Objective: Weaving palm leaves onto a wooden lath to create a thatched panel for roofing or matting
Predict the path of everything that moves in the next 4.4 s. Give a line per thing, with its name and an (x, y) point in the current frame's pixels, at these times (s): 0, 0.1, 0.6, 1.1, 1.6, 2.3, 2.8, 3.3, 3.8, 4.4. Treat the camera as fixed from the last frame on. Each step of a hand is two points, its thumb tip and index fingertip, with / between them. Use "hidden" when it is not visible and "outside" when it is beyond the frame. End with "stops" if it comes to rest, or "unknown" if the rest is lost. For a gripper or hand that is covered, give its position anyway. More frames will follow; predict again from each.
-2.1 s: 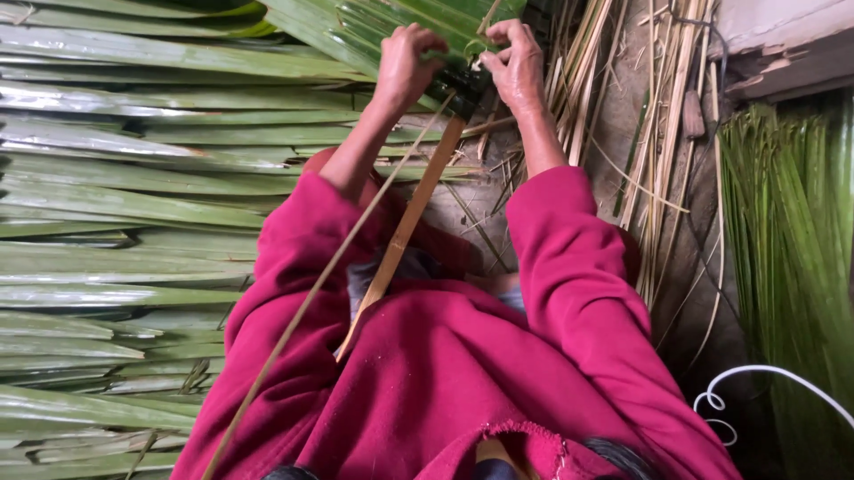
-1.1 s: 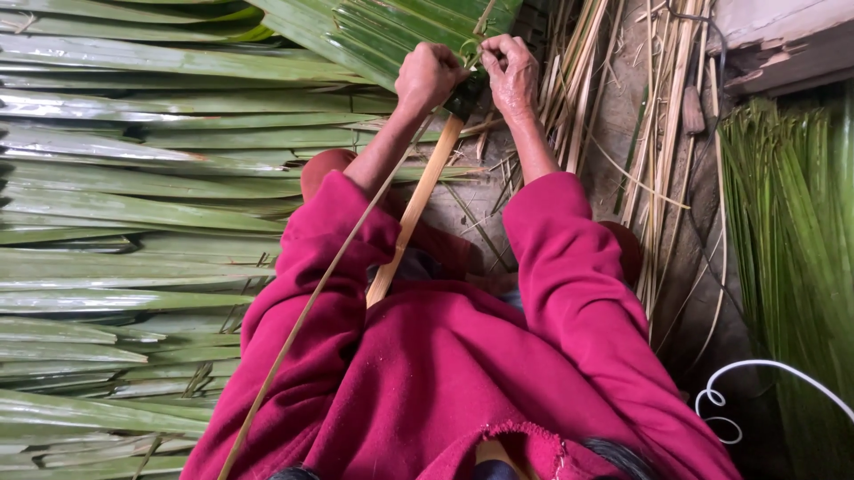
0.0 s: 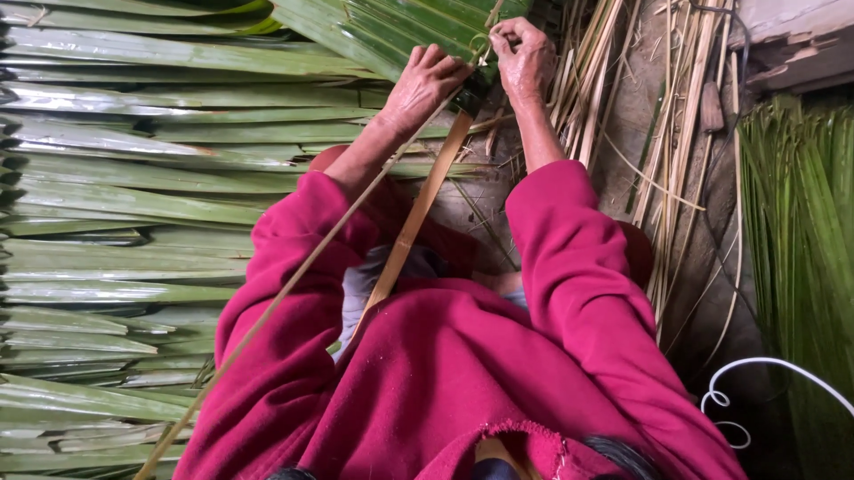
thin binding strip: (304, 267) (320, 279) (332, 284) (347, 286) (344, 265) (352, 173) (264, 282) (276, 294) (284, 305) (284, 305)
left hand: (459, 89)/(468, 70) (451, 98)/(465, 72) (451, 98)/(466, 73) (456, 94)/(471, 62) (456, 86)/(475, 56) (456, 84)/(472, 54) (454, 83)/(472, 48) (456, 77)/(473, 44) (409, 82)/(421, 43) (440, 128)/(419, 94)
right hand: (493, 38)/(494, 34) (492, 38)/(493, 35) (492, 39)/(494, 35) (493, 69)/(506, 35) (433, 129)/(428, 120) (412, 170)/(412, 173) (409, 188)/(409, 189) (409, 188)/(409, 186) (461, 182)/(471, 136) (682, 242)/(699, 236)

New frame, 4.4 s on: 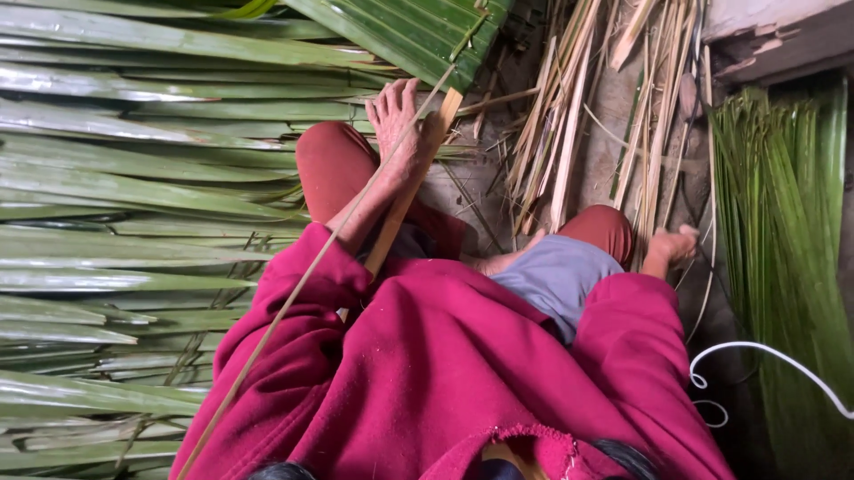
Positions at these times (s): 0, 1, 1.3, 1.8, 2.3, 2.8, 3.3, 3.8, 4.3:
wooden lath: (403, 203) (403, 189) (394, 186) (391, 181) (391, 176) (384, 178) (380, 176) (389, 173) (397, 174)
thatched palm leaf panel: (416, 27) (427, 27) (423, 28) (425, 29) (423, 21) (423, 14) (420, 9) (425, 18) (422, 32)
bunch of green palm leaves: hidden hidden hidden hidden hidden hidden (782, 214) (805, 202) (818, 200)
left hand: (434, 116)/(415, 82) (441, 112)/(429, 127) (433, 111)/(420, 126) (427, 110)/(410, 120) (418, 107)/(407, 117) (414, 110)/(400, 119) (412, 107)/(402, 116) (419, 105)/(405, 117) (427, 108)/(413, 117)
right hand: (660, 232)/(675, 226) (691, 239)/(723, 239) (696, 229)/(738, 235) (718, 227)/(742, 232) (721, 238)/(780, 207) (735, 246)/(793, 214) (749, 242)/(775, 223) (781, 253)/(805, 230) (774, 251)/(798, 225)

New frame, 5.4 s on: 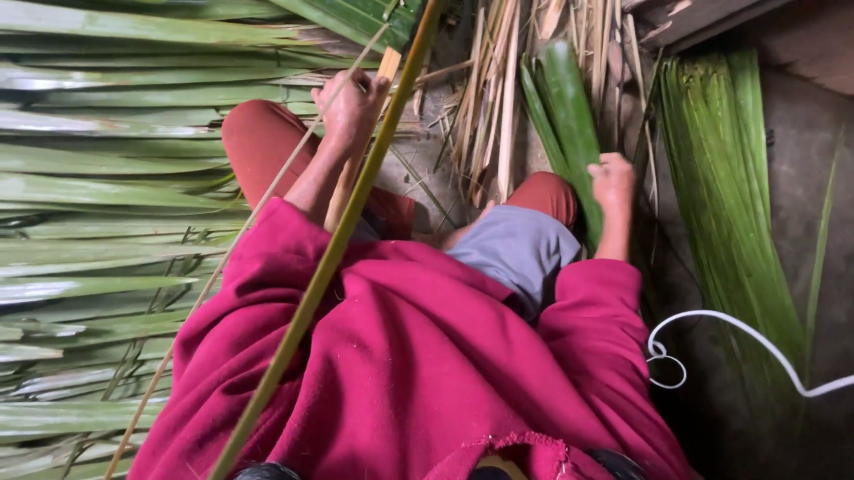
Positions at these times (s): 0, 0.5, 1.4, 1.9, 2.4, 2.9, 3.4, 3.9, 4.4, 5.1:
wooden lath: (355, 153) (313, 142) stops
bunch of green palm leaves: (584, 167) (536, 181) stops
long overlapped palm leaves: (571, 120) (533, 135) (491, 148) (489, 150) (496, 154) (498, 153) (502, 160) (516, 179) (520, 184) (511, 168)
left hand: (381, 82)/(368, 98) (438, 127)/(426, 104) (466, 116)/(452, 87) (462, 117)/(452, 86) (467, 121)/(458, 87) (455, 114)/(450, 91) (449, 115)/(450, 105) (454, 122)/(456, 130) (451, 121)/(452, 135) (431, 103)/(432, 112)
right hand: (593, 169)/(599, 158) (553, 169)/(554, 134) (491, 182)/(506, 140) (515, 163)/(541, 121) (493, 175)/(509, 140) (492, 163)/(508, 125) (502, 159)/(512, 117) (499, 167)/(502, 126) (497, 163)/(492, 130) (480, 141)/(478, 109)

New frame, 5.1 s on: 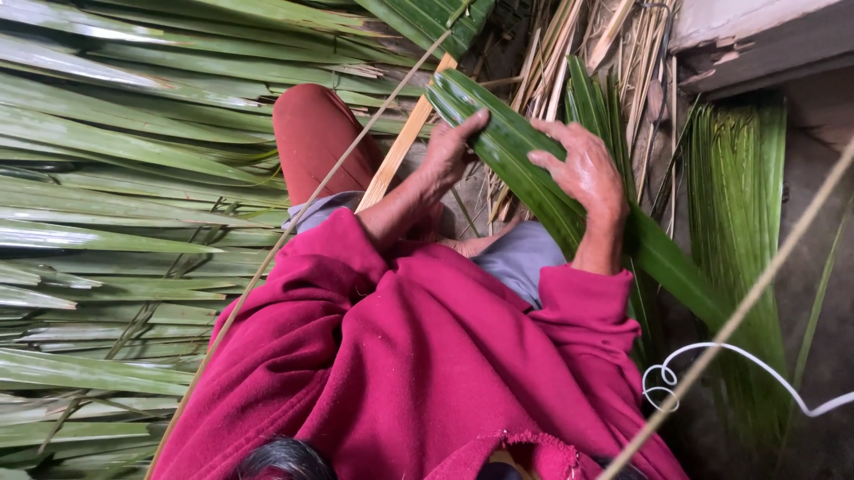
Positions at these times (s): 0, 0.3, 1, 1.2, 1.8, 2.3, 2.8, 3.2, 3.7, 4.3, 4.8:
long overlapped palm leaves: (558, 187) (562, 149) (484, 107) (485, 111) (481, 113) (487, 107) (481, 112) (477, 110) (474, 108) (469, 104) (465, 105)
left hand: (487, 111)/(484, 119) (447, 84)/(450, 91) (366, 26)/(358, 42) (367, 32)/(354, 50) (367, 30)/(360, 53) (409, 55)/(411, 61) (415, 48)/(416, 58) (416, 45)/(413, 54) (415, 46)/(412, 57) (423, 50)/(420, 58) (422, 53)/(421, 59)
right hand: (534, 156)/(536, 124) (511, 115)/(509, 85) (471, 98)/(469, 66) (472, 104)/(464, 74) (464, 105)/(455, 72) (467, 93)/(458, 64) (470, 98)/(462, 67) (476, 93)/(466, 68) (478, 96)/(494, 87) (461, 88)/(478, 111) (456, 78)/(477, 109)

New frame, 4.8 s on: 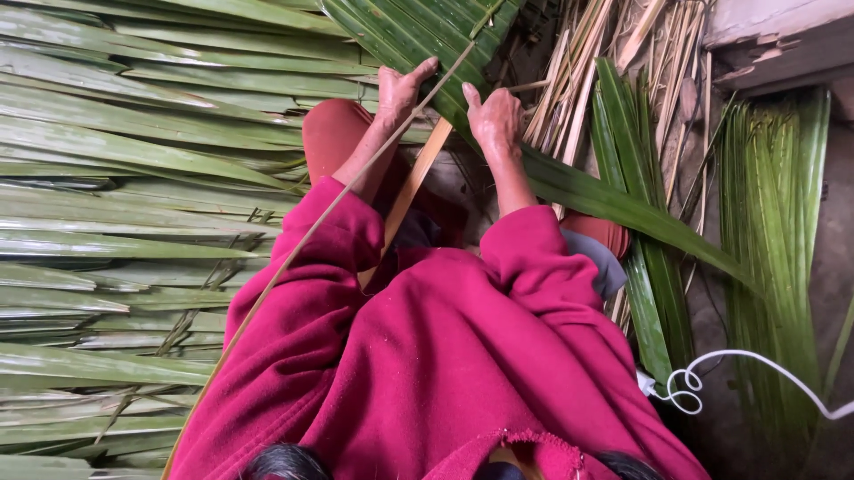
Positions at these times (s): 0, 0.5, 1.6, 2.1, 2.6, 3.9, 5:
long overlapped palm leaves: (478, 113) (470, 113) (463, 114) (458, 112) (458, 96) (440, 70) (375, 53)
left hand: (434, 63)/(433, 69) (435, 70)/(432, 83) (454, 90)/(454, 103) (449, 90)/(451, 97) (453, 92)/(445, 101) (421, 44)/(416, 56) (373, 33)/(385, 52)
right hand: (469, 87)/(491, 117) (465, 86)/(487, 122) (467, 93)/(487, 114) (466, 93)/(484, 123) (472, 89)/(479, 102) (480, 79)/(477, 83) (491, 96)/(489, 91)

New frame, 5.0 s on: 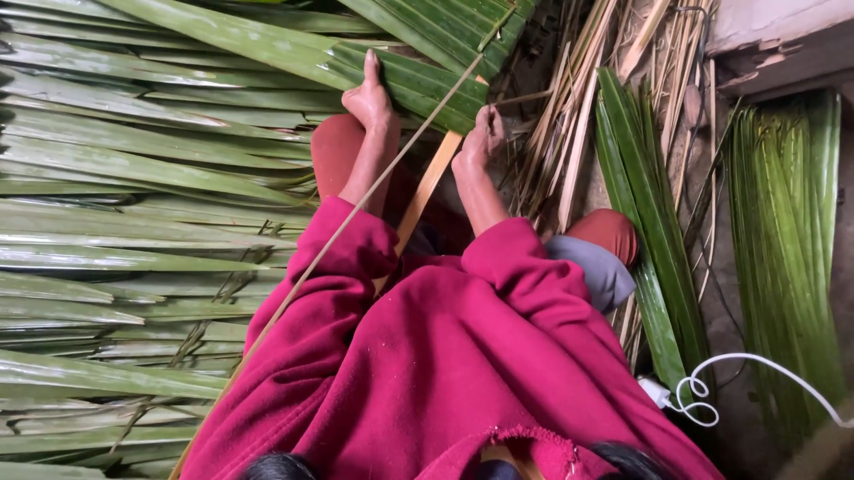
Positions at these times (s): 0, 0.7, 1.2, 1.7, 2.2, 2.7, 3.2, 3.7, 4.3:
long overlapped palm leaves: (374, 75) (373, 78) (372, 81) (374, 83) (381, 77) (377, 54) (386, 50) (378, 55) (382, 42)
left hand: (369, 57)/(383, 74) (369, 61)/(385, 82) (373, 63)/(385, 79) (377, 66)/(389, 85) (377, 60)/(393, 82) (378, 34)/(384, 43) (386, 31)/(391, 45) (384, 37)/(379, 50) (387, 26)/(381, 45)
right hand: (487, 111)/(486, 106) (479, 78)/(505, 62) (487, 75)/(491, 64) (507, 101)/(498, 66) (486, 121)/(475, 123) (486, 104)/(482, 107) (487, 73)/(505, 85) (487, 73)/(502, 81) (480, 78)/(511, 81)

